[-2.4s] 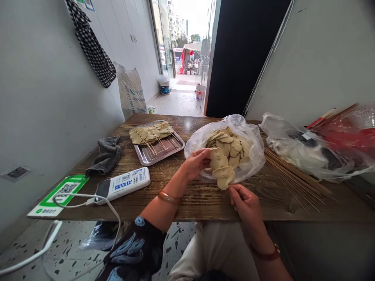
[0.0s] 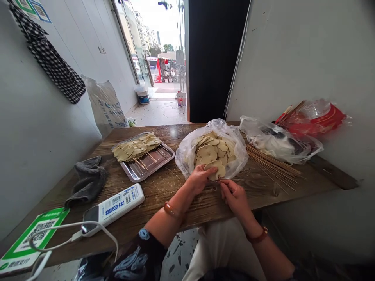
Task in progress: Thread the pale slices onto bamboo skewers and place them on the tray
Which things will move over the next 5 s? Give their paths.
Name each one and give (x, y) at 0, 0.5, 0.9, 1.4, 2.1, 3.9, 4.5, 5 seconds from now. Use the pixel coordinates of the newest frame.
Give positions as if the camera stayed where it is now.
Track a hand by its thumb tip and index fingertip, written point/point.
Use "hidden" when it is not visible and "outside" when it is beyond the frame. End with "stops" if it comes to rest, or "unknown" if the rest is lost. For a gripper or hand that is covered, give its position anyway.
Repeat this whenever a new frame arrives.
bamboo skewer loaded with pale slices: (216, 169) (208, 170) (208, 169) (205, 170) (203, 174) (130, 148) hidden hidden
pale slice: (210, 162) (202, 157) (204, 157) (201, 159) (201, 163) hidden hidden hidden
left hand: (218, 168)/(218, 168) (201, 155)/(203, 154) (202, 157)/(204, 155) (196, 155)/(199, 154) (195, 157)/(198, 158) (199, 158)/(197, 162) (200, 155)/(200, 155) (196, 154)/(197, 154)
right hand: (221, 183)/(217, 185) (218, 185)/(215, 187) (218, 184)/(215, 186) (217, 186)/(215, 188) (216, 191)/(216, 191) (168, 149)/(166, 150) (270, 168)/(268, 168) (263, 173)/(265, 179)

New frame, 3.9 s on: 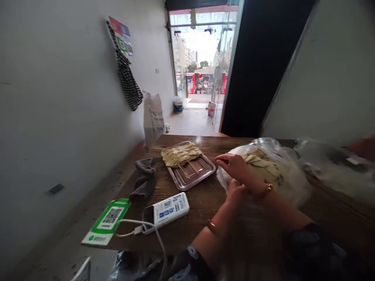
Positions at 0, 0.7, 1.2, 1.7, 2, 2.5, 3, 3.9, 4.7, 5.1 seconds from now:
bamboo skewer: hidden hidden (342, 206) (359, 226) (302, 209) (283, 199) (268, 204) (266, 203) (265, 200) (267, 203)
left hand: (249, 177)/(246, 180) (252, 174)/(250, 174) (247, 172)/(246, 172) (255, 193)/(258, 186) (256, 189)/(259, 190) (253, 183)/(256, 186) (257, 180)/(252, 180) (258, 181)/(253, 177) (261, 183)/(256, 180) (266, 188)/(261, 184)
right hand: (217, 162)/(213, 162) (349, 211)/(345, 210) (332, 214)/(337, 223) (360, 234)/(355, 223) (297, 216)/(291, 208) (289, 219)/(284, 216) (283, 220)/(273, 212) (279, 222)/(268, 210) (277, 220)/(267, 209) (278, 219)/(268, 208)

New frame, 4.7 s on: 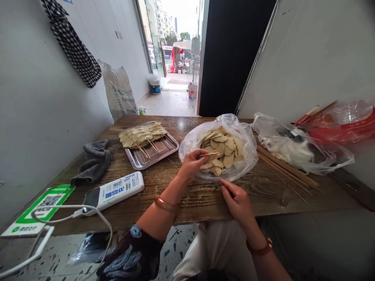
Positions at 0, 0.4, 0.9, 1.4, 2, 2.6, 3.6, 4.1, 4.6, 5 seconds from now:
bamboo skewer: (216, 173) (217, 174) (217, 173) (218, 173) (219, 174) (222, 175) (226, 173) (226, 172) (222, 174) (216, 176)
pale slice: (210, 155) (214, 158) (213, 160) (216, 161) (215, 160) (222, 166) (226, 173) (226, 173) (223, 176) (217, 178)
left hand: (211, 158)/(209, 156) (214, 161)/(213, 159) (212, 158)/(209, 158) (214, 161)/(212, 160) (213, 162)/(211, 161) (221, 166)/(218, 170) (207, 160)/(208, 160) (206, 168)/(206, 168) (202, 151)/(201, 155) (205, 154)/(202, 152)
right hand: (222, 187)/(217, 180) (223, 187)/(217, 179) (223, 189)/(218, 181) (223, 188)/(219, 181) (224, 187)/(220, 185) (226, 187)/(221, 184) (230, 185)/(226, 183) (229, 185)/(225, 183) (227, 187)/(222, 185) (222, 189)/(218, 189)

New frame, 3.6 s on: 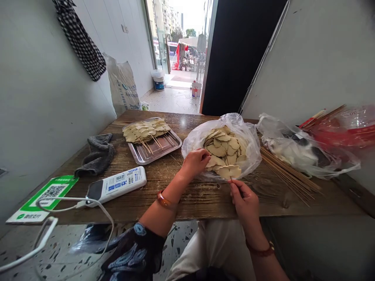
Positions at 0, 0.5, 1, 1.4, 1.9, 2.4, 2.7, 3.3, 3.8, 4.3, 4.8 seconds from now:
bamboo skewer: (229, 172) (228, 171) (224, 172) (218, 175) (217, 175) (216, 174) (217, 174) (217, 174) (218, 174) (218, 174) (224, 172)
pale slice: (229, 172) (228, 171) (225, 175) (219, 176) (217, 177) (217, 176) (219, 176) (219, 176) (219, 176) (219, 176) (225, 173)
pale slice: hidden hidden (205, 152) (208, 150) (209, 149) (213, 153) (211, 151) (212, 156) (213, 155) (214, 156) (218, 165)
left hand: (210, 158)/(211, 158) (208, 166)/(208, 166) (205, 149)/(204, 152) (208, 152)/(205, 150) (210, 153)/(208, 152) (213, 157)/(212, 156) (211, 154)/(209, 153) (212, 155)/(211, 155) (213, 156)/(212, 155) (215, 160)/(214, 150) (220, 160)/(219, 159)
right hand: (232, 184)/(228, 181) (231, 184)/(227, 182) (229, 186)/(224, 184) (224, 187)/(220, 187) (223, 187)/(219, 187) (223, 187)/(219, 186) (224, 188)/(219, 187) (224, 188)/(219, 186) (224, 187)/(220, 186) (226, 187)/(220, 186) (228, 186)/(223, 183)

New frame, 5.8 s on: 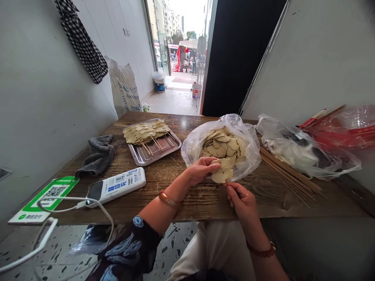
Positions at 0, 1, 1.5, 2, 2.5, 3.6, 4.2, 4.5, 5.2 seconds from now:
bamboo skewer: (223, 174) (225, 173) (235, 169) (233, 169) (222, 172) (216, 174) stops
pale slice: (223, 176) (224, 174) (235, 173) (234, 172) (224, 176) (218, 178) stops
pale slice: (223, 163) (222, 163) (233, 162) (231, 161) (220, 166) (213, 168) stops
left hand: (222, 166)/(225, 166) (221, 163)/(223, 162) (207, 160)/(211, 158) (215, 162)/(218, 163) (206, 149)/(206, 150) (208, 152)/(207, 151) (207, 152)/(207, 150) (207, 152)/(207, 151) (210, 155)/(210, 153)
right hand: (227, 186)/(223, 185) (228, 186)/(224, 184) (237, 184)/(233, 181) (235, 184)/(230, 181) (228, 187)/(223, 186) (223, 189)/(218, 188) stops

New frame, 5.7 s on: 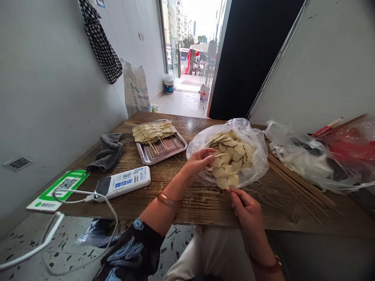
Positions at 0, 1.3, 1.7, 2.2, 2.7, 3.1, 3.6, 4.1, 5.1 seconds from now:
bamboo skewer: (226, 176) (221, 173) (222, 174) (225, 177) (238, 173) (236, 173) (235, 173) (223, 177) (218, 180)
pale slice: (227, 181) (222, 176) (223, 177) (227, 185) (238, 182) (236, 182) (235, 182) (225, 188) (221, 189)
pale slice: (223, 171) (220, 166) (220, 169) (225, 176) (238, 172) (235, 172) (235, 172) (222, 177) (216, 179)
pale slice: (220, 159) (216, 155) (218, 158) (223, 165) (238, 162) (234, 162) (234, 161) (219, 167) (213, 170)
pale slice: hidden hidden hidden hidden hidden hidden (220, 164) (206, 152) (206, 149)
left hand: (218, 158)/(218, 153) (216, 156)/(218, 156) (220, 159)/(222, 160) (227, 167)/(228, 168) (213, 166)/(215, 163) (218, 168)/(218, 172) (217, 165)/(218, 168) (205, 148)/(203, 149) (205, 151)/(206, 150)
right hand: (231, 194)/(226, 190) (227, 194)/(223, 190) (229, 193)/(224, 192) (230, 193)/(226, 193) (240, 190)/(236, 189) (238, 190)/(233, 188) (238, 190)/(233, 188) (230, 196)/(226, 194) (226, 196)/(222, 198)

